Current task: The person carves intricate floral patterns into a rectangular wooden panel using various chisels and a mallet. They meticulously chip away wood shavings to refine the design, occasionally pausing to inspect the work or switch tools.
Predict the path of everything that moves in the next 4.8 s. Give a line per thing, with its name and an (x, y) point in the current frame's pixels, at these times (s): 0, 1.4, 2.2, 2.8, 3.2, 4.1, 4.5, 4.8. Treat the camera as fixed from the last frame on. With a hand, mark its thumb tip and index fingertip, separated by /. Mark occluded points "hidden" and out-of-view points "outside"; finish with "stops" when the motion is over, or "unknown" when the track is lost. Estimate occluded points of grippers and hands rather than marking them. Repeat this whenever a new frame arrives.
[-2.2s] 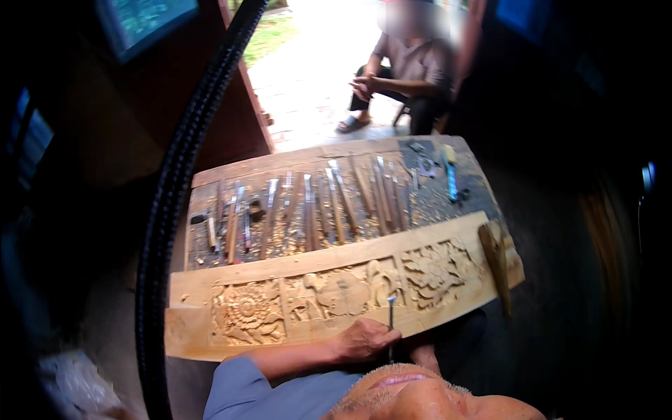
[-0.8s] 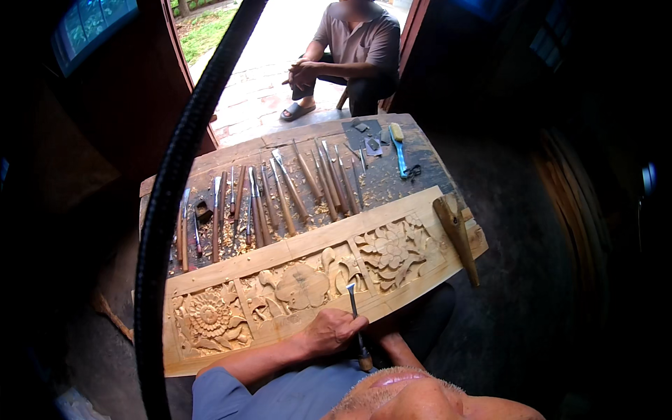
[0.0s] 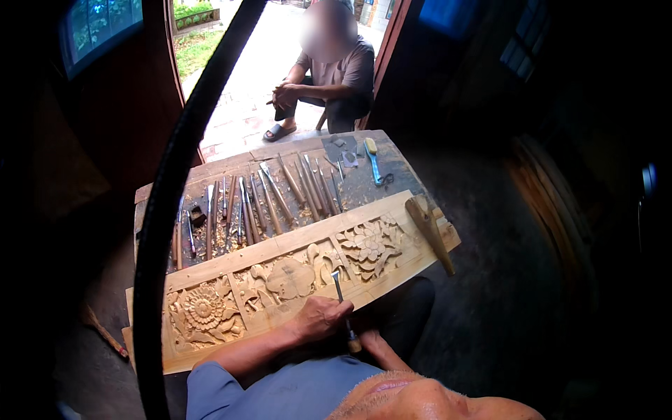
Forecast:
wood-handled carving chisel: (344, 311) (330, 296) stops
left hand: (342, 316)/(344, 311) (327, 294)/(334, 293) stops
right hand: (343, 321)/(344, 316) (332, 326)/(335, 314) (331, 344)/(329, 337) (347, 349)/(345, 347) (338, 347)/(332, 344) (331, 328)/(327, 324) (359, 314)/(358, 306) (348, 312)/(346, 304)

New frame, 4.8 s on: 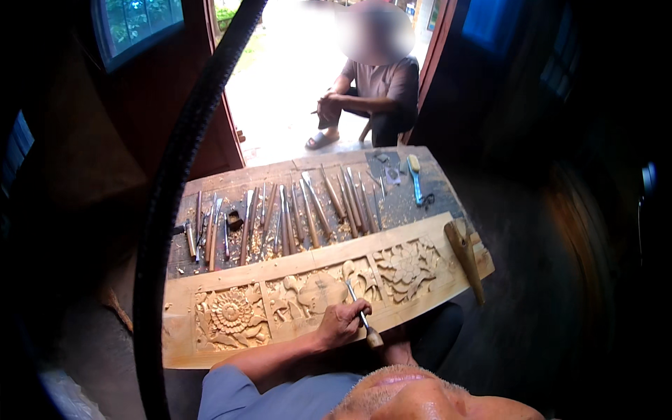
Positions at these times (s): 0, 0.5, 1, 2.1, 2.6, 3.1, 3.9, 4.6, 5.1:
right hand: (374, 330)/(374, 322) (433, 319)/(434, 317) (427, 321)/(428, 322) (428, 320)/(428, 321) (430, 314)/(429, 317) (431, 323)/(431, 317) (447, 409)/(451, 403) (435, 402)/(448, 387) (385, 304)/(387, 300)

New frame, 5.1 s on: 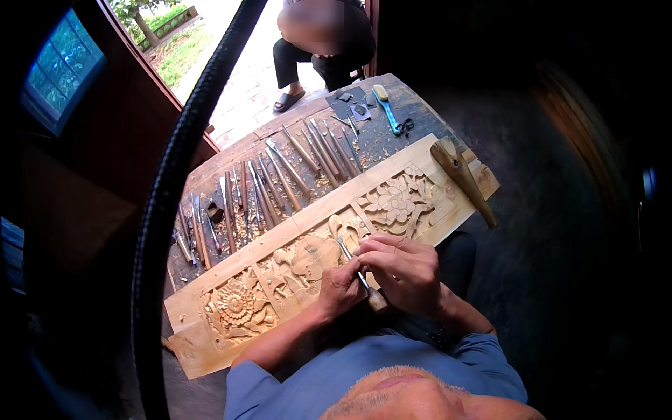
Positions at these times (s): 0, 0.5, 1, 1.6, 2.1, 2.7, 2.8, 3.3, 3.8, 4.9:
right hand: (370, 259)/(368, 255) (391, 259)/(388, 253) (379, 271)/(377, 262) (375, 273)/(376, 264) (376, 270)/(377, 265) (374, 271)/(375, 261) (373, 273)/(374, 264) (376, 273)/(375, 264) (371, 287)/(375, 269) (369, 289)/(370, 280)

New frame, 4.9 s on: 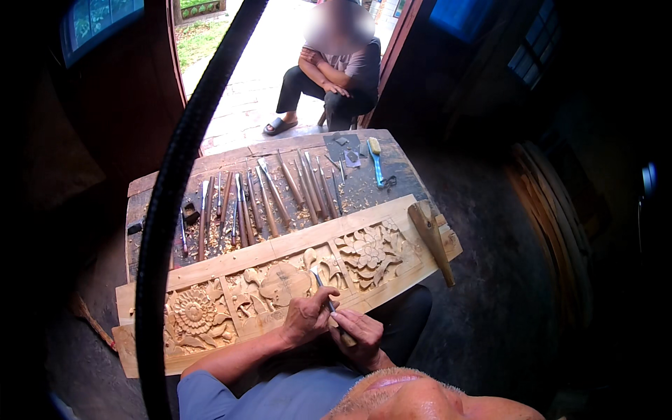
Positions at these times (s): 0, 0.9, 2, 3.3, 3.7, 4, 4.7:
wood-handled carving chisel: (332, 308) (323, 306) (274, 206) (188, 199) (341, 188) (383, 180) (390, 192)
left hand: (330, 304)/(334, 293) (321, 299)/(328, 286) (327, 324)/(328, 320) (324, 321)/(325, 316) (320, 329)/(320, 323) (334, 329)/(334, 323) (344, 332)/(341, 322)
right hand: (332, 323)/(336, 315) (351, 302)/(350, 289) (288, 200)/(282, 198) (181, 207)/(184, 204) (330, 185)/(330, 181) (376, 185)/(376, 182) (387, 184)/(386, 182)

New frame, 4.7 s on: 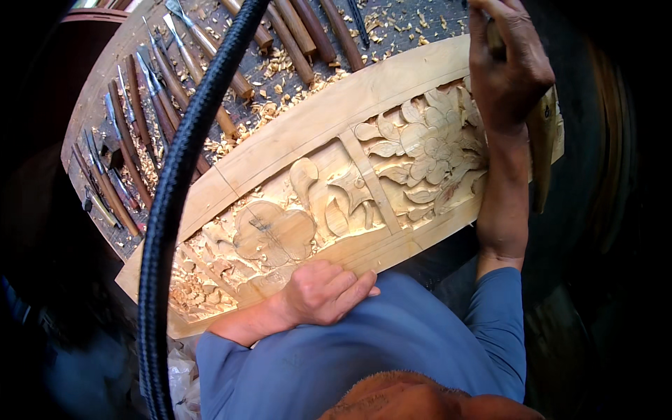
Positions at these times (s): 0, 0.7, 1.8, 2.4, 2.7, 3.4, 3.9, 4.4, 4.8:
wood-handled carving chisel: (494, 26) (527, 97) (427, 267) (410, 244) (407, 235) (411, 254) (410, 275) (303, 274) (297, 255)
left hand: (374, 286)/(371, 274) (376, 270)/(365, 268) (396, 254)/(425, 246) (383, 229)/(391, 221) (381, 226)/(390, 218) (377, 227)/(391, 217) (380, 240)/(400, 235) (265, 350)/(312, 230) (206, 319)/(262, 265)
right hand: (486, 6)/(487, 2) (496, 98)/(512, 105) (442, 286)/(439, 279) (423, 268)/(432, 257) (419, 257)/(422, 245) (412, 276)/(426, 272) (386, 319)/(420, 310) (289, 305)/(305, 270) (257, 309)/(274, 288)

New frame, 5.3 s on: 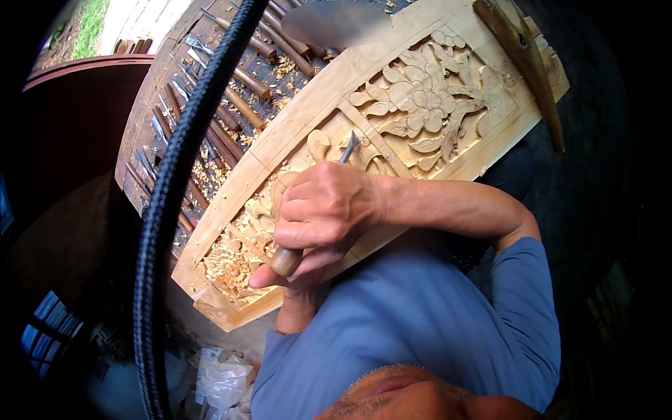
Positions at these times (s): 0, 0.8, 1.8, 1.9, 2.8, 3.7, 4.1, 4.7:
wood-handled carving chisel: (319, 204) (316, 197) (309, 188) (310, 191) (403, 147) (396, 163) (357, 150) (260, 103)
left hand: (243, 276)/(296, 223) (228, 262)/(278, 209) (218, 324)/(189, 157) (210, 337)/(171, 167) (347, 210)/(347, 196) (352, 199)/(335, 186) (354, 205)/(335, 193) (268, 110)/(278, 114)
right hand: (285, 266)/(308, 229) (286, 249)/(298, 221) (287, 245)/(294, 206) (288, 248)/(295, 209) (360, 162)/(385, 159) (363, 170)/(370, 164) (355, 183)/(336, 170) (363, 109)/(360, 96)

